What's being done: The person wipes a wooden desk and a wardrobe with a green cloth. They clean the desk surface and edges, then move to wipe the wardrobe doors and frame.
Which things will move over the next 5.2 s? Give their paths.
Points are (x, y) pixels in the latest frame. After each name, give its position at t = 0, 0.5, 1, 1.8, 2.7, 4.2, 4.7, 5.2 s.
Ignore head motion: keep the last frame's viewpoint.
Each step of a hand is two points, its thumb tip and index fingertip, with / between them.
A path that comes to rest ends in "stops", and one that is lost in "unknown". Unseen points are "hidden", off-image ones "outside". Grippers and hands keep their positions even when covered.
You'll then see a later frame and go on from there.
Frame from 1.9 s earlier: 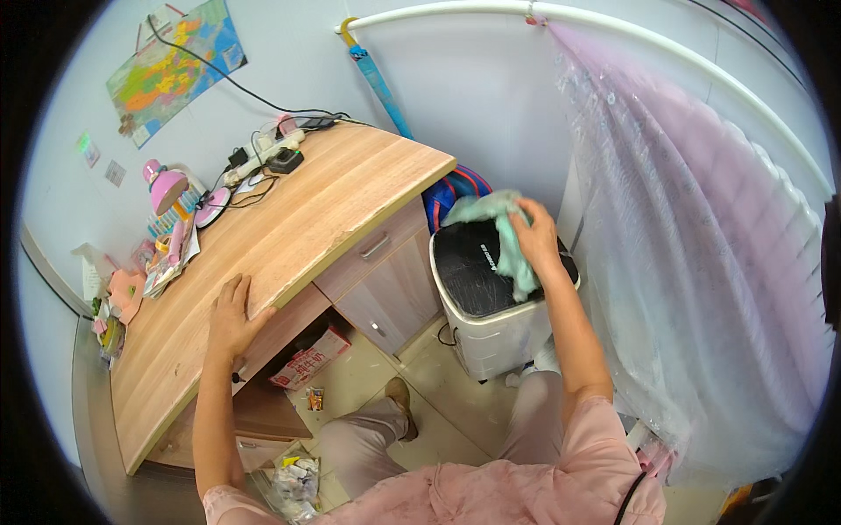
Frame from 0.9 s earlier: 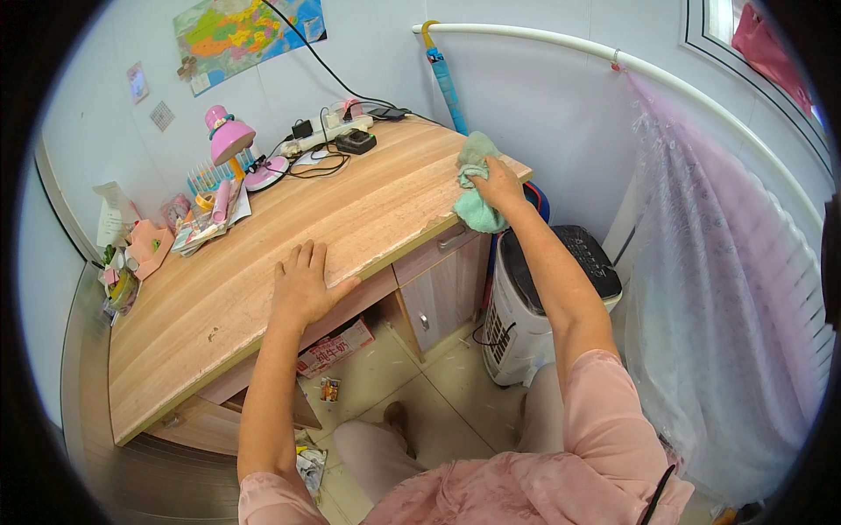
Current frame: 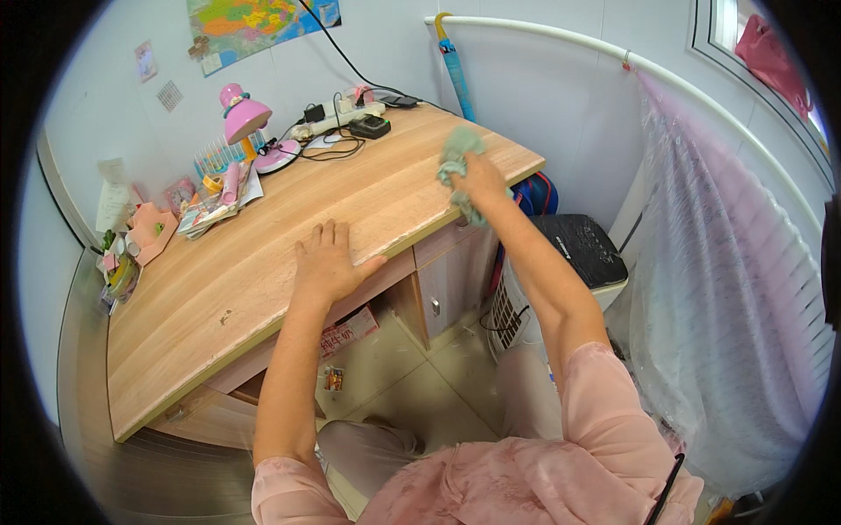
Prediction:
green cloth: (460, 171) (447, 173) (468, 167) (448, 161) (431, 178) (486, 274) (458, 296) (457, 325)
left hand: (379, 260)/(340, 224) (278, 274)/(260, 261) (270, 288)/(248, 278) (269, 292)/(248, 281) (270, 289)/(249, 279) (259, 291)/(242, 282) (259, 289)/(243, 280) (250, 293)/(238, 281)
right hand: (452, 174)/(466, 159) (429, 181)/(444, 166) (464, 149)/(476, 141) (432, 126)/(439, 131) (413, 137)/(418, 118) (483, 283)/(496, 263) (468, 277)/(471, 278) (477, 301)/(475, 300)

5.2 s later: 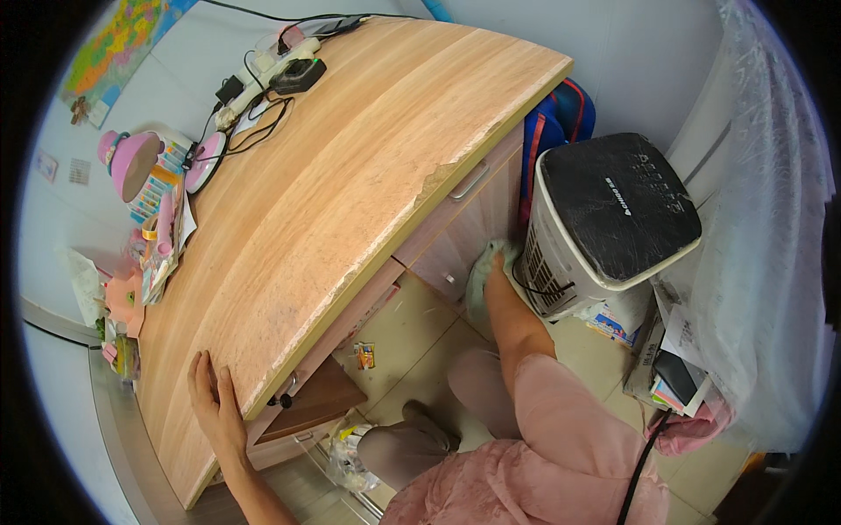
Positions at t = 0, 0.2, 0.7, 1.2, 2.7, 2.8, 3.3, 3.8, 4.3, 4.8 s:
green cloth: (484, 276) (465, 291) (452, 249) (368, 300) (228, 374) (230, 395) (252, 307) (215, 365) (263, 320) (186, 467)
left hand: (219, 370)/(206, 354) (221, 373)/(206, 356) (223, 370)/(206, 357) (199, 390)/(194, 377) (189, 418)/(190, 414) (191, 415)/(191, 410) (194, 351)/(177, 333) (209, 333)/(195, 321) (289, 298)/(277, 268) (171, 453)/(167, 456)
right hand: (502, 243)/(499, 239) (483, 259)/(474, 257) (442, 243)/(466, 220) (340, 324)/(338, 302) (220, 388)/(208, 345) (230, 404)/(209, 364) (324, 172)/(343, 142) (327, 181)/(343, 155) (333, 174)/(347, 151) (332, 175)/(342, 151)

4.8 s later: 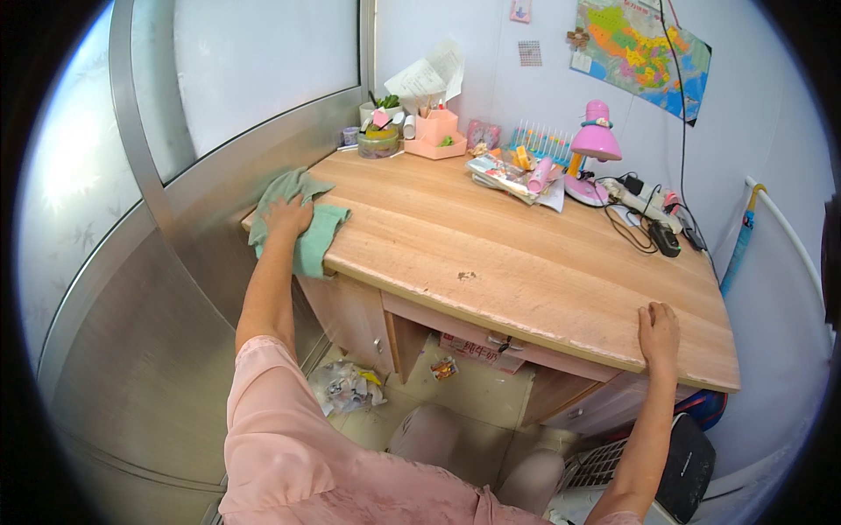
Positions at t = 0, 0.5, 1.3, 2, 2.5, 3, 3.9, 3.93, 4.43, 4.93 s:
green cloth: (297, 220) (506, 307) (550, 337) (302, 304) (346, 313) (380, 316) (390, 324) (378, 325) (363, 319) (365, 326)
left hand: (312, 203)/(299, 196) (532, 319)/(537, 295) (566, 361)/(589, 334) (284, 299)/(295, 286) (346, 312)/(352, 299) (402, 301)/(405, 290) (384, 296)/(391, 294) (368, 294)/(376, 292) (357, 305)/(353, 302) (383, 327)/(358, 313)

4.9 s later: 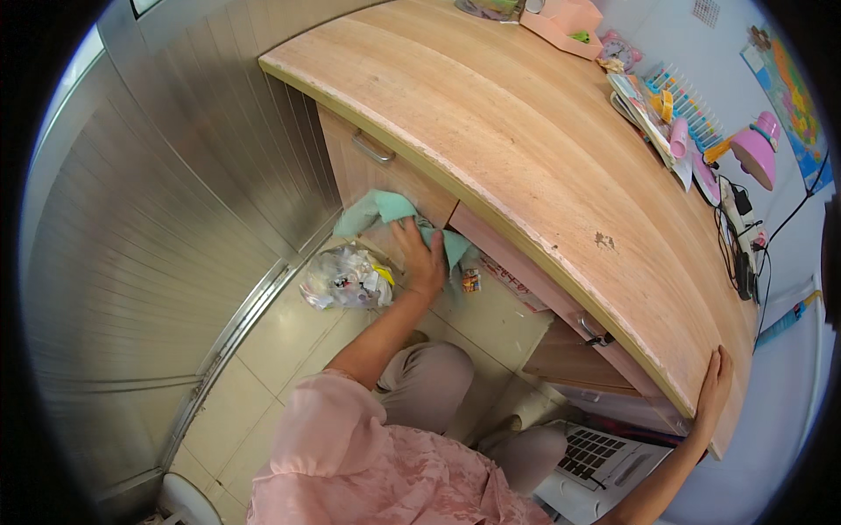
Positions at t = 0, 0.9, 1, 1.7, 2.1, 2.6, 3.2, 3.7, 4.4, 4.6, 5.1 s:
green cloth: (398, 220) (399, 253) (404, 250) (509, 288) (591, 385) (639, 419) (633, 379) (646, 403) (661, 411) (666, 417) (702, 453)
left hand: (421, 229)/(395, 203) (373, 215)/(388, 219) (372, 208)/(388, 211) (516, 253)/(498, 233) (587, 394)/(601, 369) (646, 256)/(665, 216) (617, 322)/(654, 283) (608, 317)/(643, 277) (607, 309)/(642, 276) (606, 307)/(639, 270) (606, 311)/(644, 280)
right hand: (719, 355)/(722, 348) (717, 357)/(720, 351) (716, 355)/(719, 350) (712, 346)/(715, 341) (615, 436)/(659, 414) (678, 430)/(683, 424) (628, 381)/(646, 379) (650, 405)/(663, 408) (657, 406)/(673, 406) (671, 423)/(682, 427) (702, 449)/(713, 454)

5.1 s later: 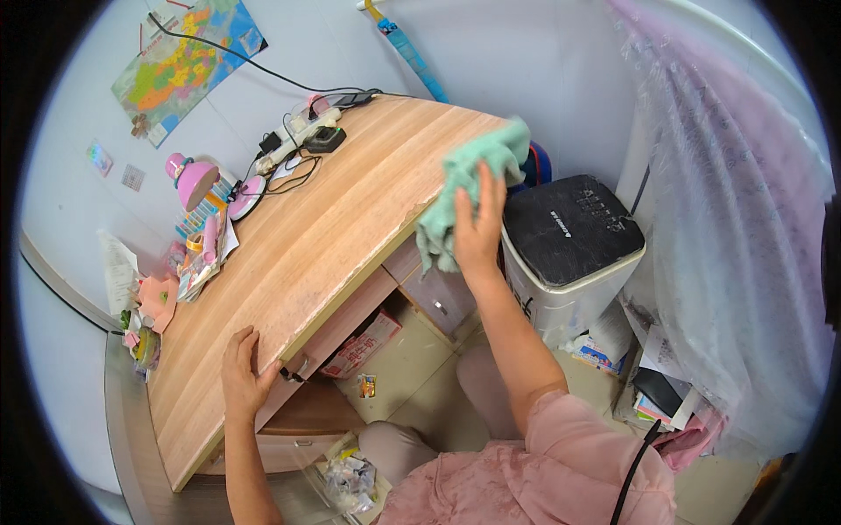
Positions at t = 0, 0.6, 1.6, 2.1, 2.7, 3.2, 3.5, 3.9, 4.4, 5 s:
green cloth: (470, 186) (420, 181) (397, 166) (315, 244) (411, 170) (309, 216) (242, 324) (253, 313) (187, 404) (180, 425)
left hand: (278, 365)/(255, 336) (282, 363)/(257, 335) (288, 368)/(257, 337) (288, 364)/(256, 335) (290, 358)/(261, 331) (292, 353)/(249, 323) (282, 354)/(235, 320) (283, 290)/(258, 287) (192, 384)/(178, 384) (186, 415)/(176, 417)
right hand: (460, 193)/(480, 162) (409, 167)/(413, 166) (404, 161)/(395, 149) (302, 260)/(294, 250) (392, 178)/(392, 167) (304, 221)/(298, 209) (241, 325)/(233, 315) (340, 235)/(344, 217) (337, 238)/(344, 217) (332, 239)/(341, 216)

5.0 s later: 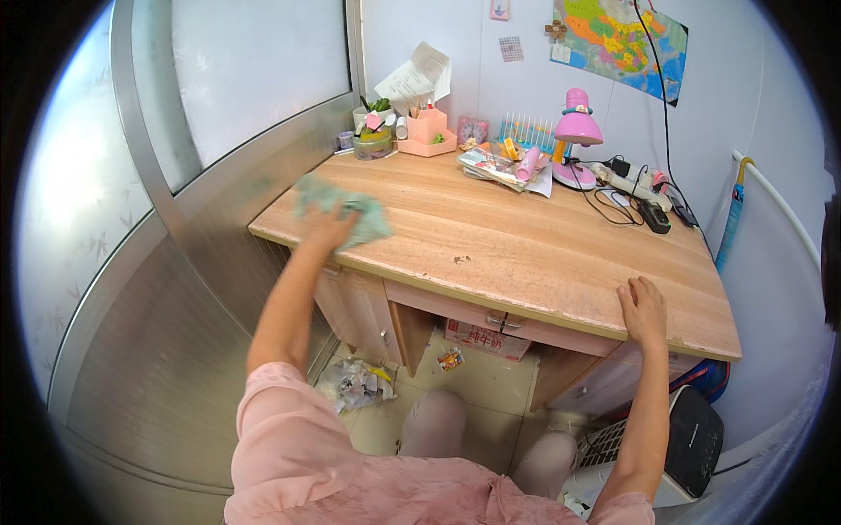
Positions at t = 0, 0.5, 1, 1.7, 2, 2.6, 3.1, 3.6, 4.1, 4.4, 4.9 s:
green cloth: (339, 211) (476, 207) (447, 186) (381, 233) (289, 216) (550, 240) (585, 269) (574, 283) (654, 287) (651, 296) (654, 312)
left hand: (359, 216)/(342, 203) (477, 214)/(477, 200) (447, 182)/(442, 180) (392, 235)/(376, 226) (303, 215)/(286, 209) (567, 248)/(568, 238) (597, 281)/(609, 263) (511, 254)/(508, 238) (512, 258)/(506, 254) (503, 260)/(498, 255) (506, 261)/(501, 254)
right hand: (622, 290)/(633, 282) (626, 295)/(637, 285) (627, 298)/(639, 288) (628, 297)/(639, 287) (628, 295)/(638, 285) (626, 295)/(636, 287) (639, 290)/(648, 279) (553, 286)/(569, 263) (632, 280)/(641, 282) (649, 310)/(654, 302) (651, 335)/(658, 322)

